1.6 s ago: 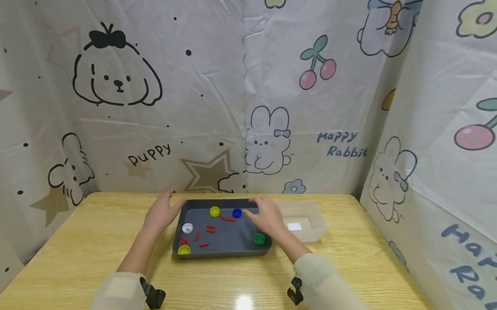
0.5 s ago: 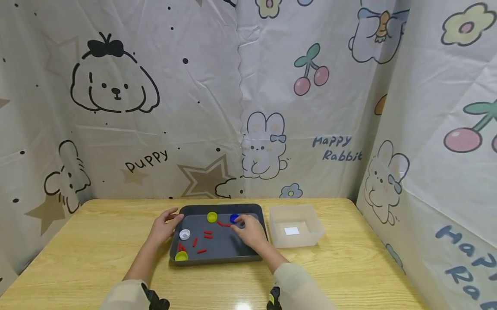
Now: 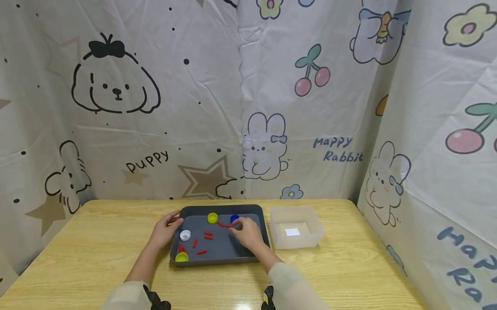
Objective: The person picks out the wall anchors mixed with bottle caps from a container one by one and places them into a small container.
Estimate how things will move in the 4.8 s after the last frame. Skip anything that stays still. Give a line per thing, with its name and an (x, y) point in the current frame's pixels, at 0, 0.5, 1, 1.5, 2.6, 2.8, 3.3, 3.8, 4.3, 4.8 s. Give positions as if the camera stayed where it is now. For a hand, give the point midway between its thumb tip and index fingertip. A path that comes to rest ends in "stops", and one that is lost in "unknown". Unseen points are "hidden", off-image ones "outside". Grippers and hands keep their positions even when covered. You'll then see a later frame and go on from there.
red wall anchor: (228, 226) (227, 226) (229, 227) (229, 227) (237, 218) (242, 216) (257, 211) (275, 208) (285, 212) (283, 215)
right hand: (231, 225) (230, 225) (230, 226) (231, 226) (240, 217) (244, 214) (259, 210) (276, 207) (286, 211) (285, 213)

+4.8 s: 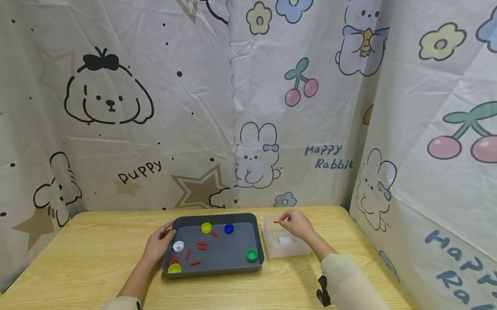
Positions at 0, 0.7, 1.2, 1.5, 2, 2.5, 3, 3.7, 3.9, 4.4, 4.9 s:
red wall anchor: (276, 222) (275, 225) (279, 232) stops
right hand: (278, 220) (277, 223) (279, 220) (276, 216) (267, 212) (254, 215) (241, 217) (224, 228) (219, 231) (215, 234) (216, 234)

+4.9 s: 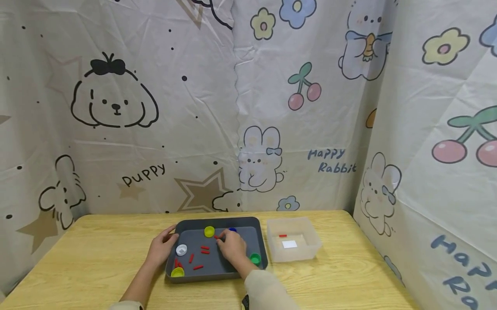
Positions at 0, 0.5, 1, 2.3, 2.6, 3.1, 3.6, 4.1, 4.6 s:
red wall anchor: (217, 238) (216, 239) (217, 237) (233, 227) (241, 223) (259, 217) (280, 218) (298, 221) (301, 223)
right hand: (219, 237) (220, 238) (222, 236) (236, 225) (244, 221) (262, 216) (281, 217) (299, 221) (302, 222)

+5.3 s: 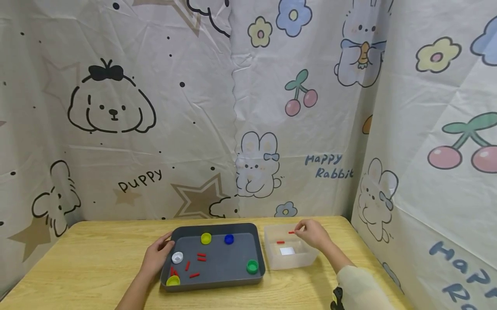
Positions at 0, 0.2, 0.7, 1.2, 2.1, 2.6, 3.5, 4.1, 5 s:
red wall anchor: (292, 232) (295, 235) (287, 244) stops
right hand: (294, 230) (293, 230) (291, 228) (286, 225) (257, 230) (240, 237) (202, 263) (195, 273) (198, 268)

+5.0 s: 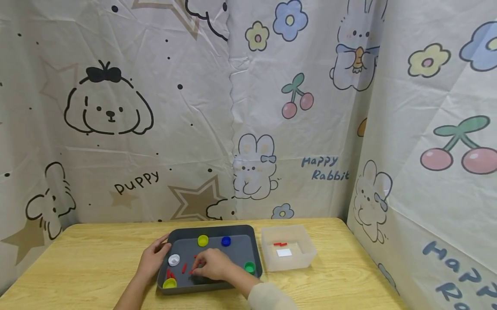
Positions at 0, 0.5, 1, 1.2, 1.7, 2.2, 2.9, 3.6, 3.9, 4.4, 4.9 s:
red wall anchor: (193, 273) (201, 265) (210, 258) (215, 254) (231, 244) (245, 237) (269, 234) (275, 243) (275, 245) (275, 253) (275, 253)
right hand: (195, 270) (203, 265) (212, 257) (217, 253) (231, 243) (245, 236) (269, 234) (275, 241) (275, 242) (275, 238) (261, 233)

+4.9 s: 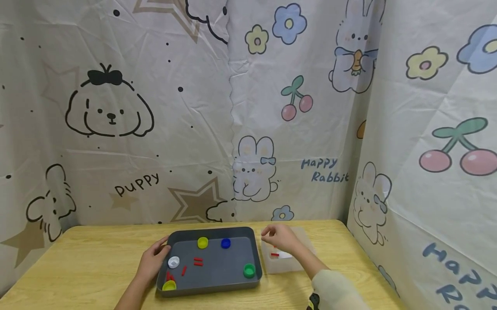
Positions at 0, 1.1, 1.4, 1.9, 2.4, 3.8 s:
right hand: (261, 235) (231, 244) (224, 247) (211, 255) (202, 260) (196, 262)

